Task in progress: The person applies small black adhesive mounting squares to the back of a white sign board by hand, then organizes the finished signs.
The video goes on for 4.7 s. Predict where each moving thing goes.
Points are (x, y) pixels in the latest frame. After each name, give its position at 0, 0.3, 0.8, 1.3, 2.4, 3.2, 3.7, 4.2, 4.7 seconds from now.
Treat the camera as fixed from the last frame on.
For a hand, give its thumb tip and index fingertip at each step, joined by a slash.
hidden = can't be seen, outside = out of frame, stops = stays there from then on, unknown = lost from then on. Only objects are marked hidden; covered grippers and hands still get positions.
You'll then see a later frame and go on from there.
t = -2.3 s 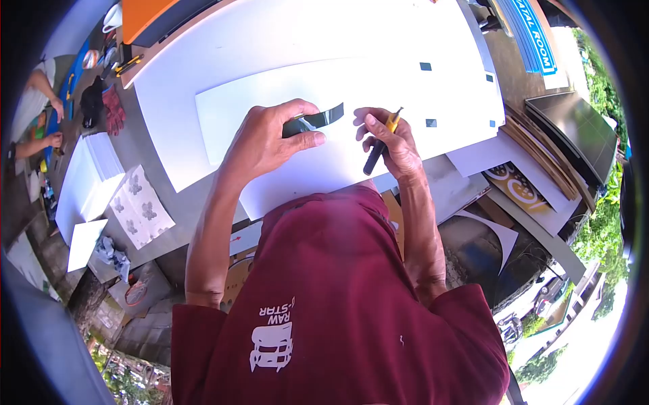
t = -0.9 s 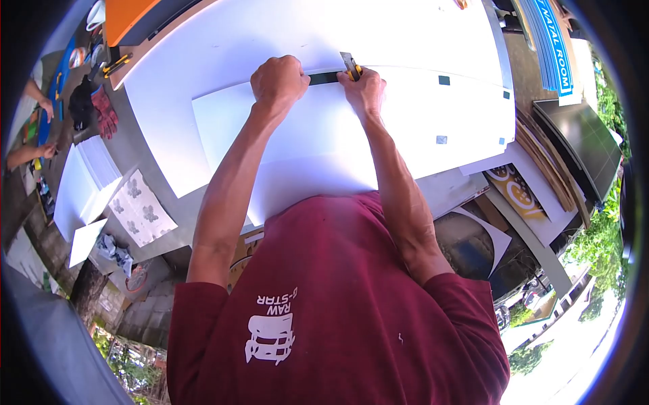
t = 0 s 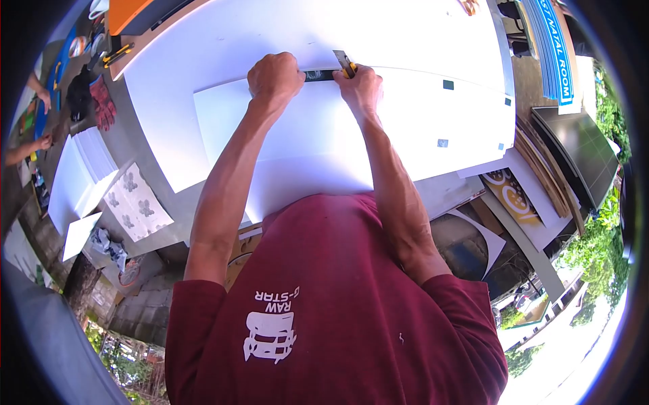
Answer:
roll of dark green mounting tape: (276, 83) (277, 82) (277, 85) (277, 83) (261, 76) (285, 153) stops
yellow and black utility knife: (350, 71) (349, 71) (348, 74) (349, 86) (348, 113) (362, 151) (354, 141) stops
left hand: (298, 76)/(292, 74) (298, 75)/(291, 77) (300, 76)/(295, 78) (299, 78)/(293, 77) (285, 67)/(277, 67) (306, 151)/(298, 153) (312, 147)/(308, 144) stops
right hand: (335, 74)/(346, 79) (335, 73)/(347, 79) (328, 79)/(354, 79) (335, 77)/(349, 84) (341, 111)/(348, 110) (344, 149)/(348, 151) (339, 144)/(346, 143) (338, 145)/(346, 143) (334, 147)/(357, 138)

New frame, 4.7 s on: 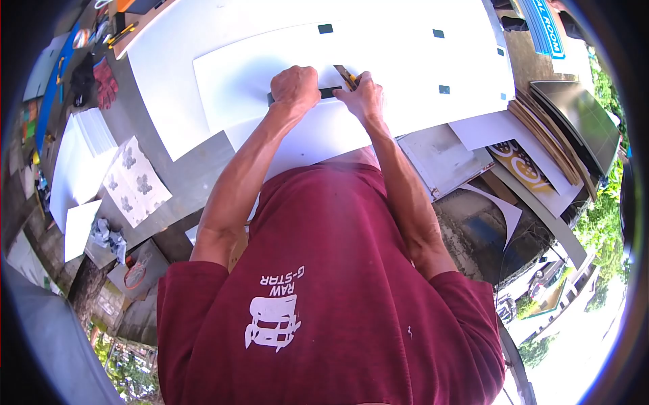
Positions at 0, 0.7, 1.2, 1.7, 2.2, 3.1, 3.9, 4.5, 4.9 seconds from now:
roll of dark green mounting tape: (289, 96) (289, 96) (289, 96) (256, 114) (202, 285) (233, 400) (174, 163) (159, 130) (168, 80)
yellow and black utility knife: (353, 84) (355, 106) (342, 110) (350, 89) (361, 97) (363, 98) (209, 143) (198, 99) (218, 57)
left hand: (310, 94)/(308, 90) (313, 93)/(308, 89) (312, 92)/(307, 90) (280, 111)/(273, 110) (159, 319)/(170, 312) outside (187, 152)/(187, 146) (166, 118)/(172, 113) (181, 72)/(181, 70)
right hand: (335, 93)/(358, 84) (345, 99)/(357, 101) (333, 109)/(345, 113) (330, 92)/(351, 99) (342, 89)/(353, 100) (343, 89)/(353, 98) (190, 148)/(199, 147) (182, 103)/(187, 104) (204, 63)/(216, 64)

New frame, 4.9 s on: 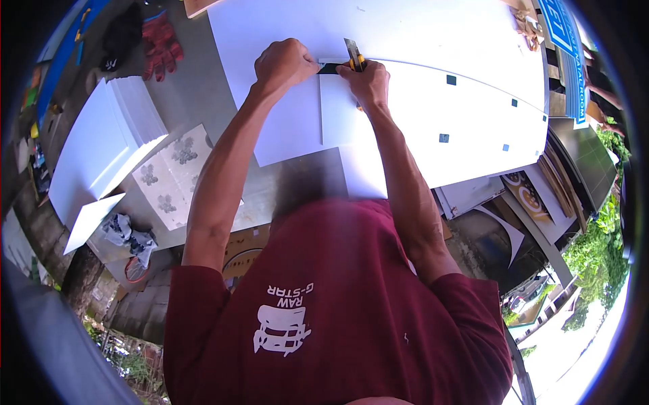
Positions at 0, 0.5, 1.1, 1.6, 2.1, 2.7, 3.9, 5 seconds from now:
roll of dark green mounting tape: (288, 71) (288, 69) (286, 70) (287, 68) (288, 67) (291, 75) (292, 74) (267, 98)
yellow and black utility knife: (357, 69) (351, 62) (355, 61) (353, 58) (351, 56) (353, 57) (343, 101) (345, 64)
left hand: (313, 70)/(309, 66) (313, 68)/(308, 64) (312, 69)/(304, 67) (309, 66)/(302, 63) (311, 67)/(303, 64) (313, 68)/(304, 68) (311, 67)/(301, 65) (293, 89)/(286, 87)
right hand: (339, 69)/(349, 74) (336, 68)/(348, 69) (335, 69)/(358, 57) (334, 67)/(359, 53) (335, 67)/(358, 54) (334, 66)/(358, 52) (333, 78)/(343, 86) (323, 71)/(344, 78)

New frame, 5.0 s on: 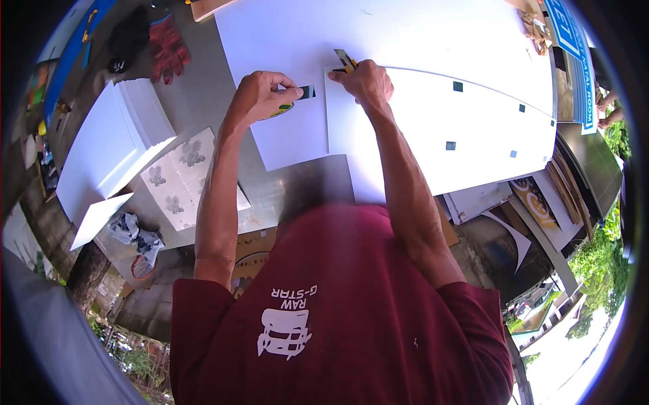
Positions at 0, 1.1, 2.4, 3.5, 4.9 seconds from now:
roll of dark green mounting tape: (274, 103) (310, 203) (301, 154) (301, 152) (265, 104)
yellow and black utility knife: (352, 69) (374, 191) (360, 139) (361, 160) (358, 178)
left hand: (300, 94)/(293, 92) (338, 195)/(333, 189) (328, 154)/(319, 146) (327, 152)/(318, 145) (285, 117)/(288, 98)
right hand: (330, 76)/(352, 83) (359, 194)/(364, 192) (350, 143)/(356, 138) (350, 161)/(364, 152) (357, 185)/(363, 175)

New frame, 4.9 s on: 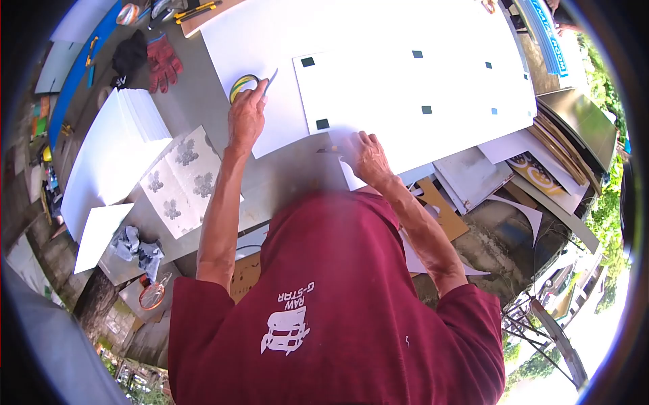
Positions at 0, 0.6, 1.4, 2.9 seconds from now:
yellow and black utility knife: (343, 151) (359, 149) stops
left hand: (264, 99)/(265, 81) (266, 102)/(260, 72) (317, 114)/(302, 96) (299, 99)/(291, 105)
right hand: (343, 158)/(346, 146) (320, 150)/(321, 123) (487, 119)/(492, 112) (532, 110)/(534, 106)

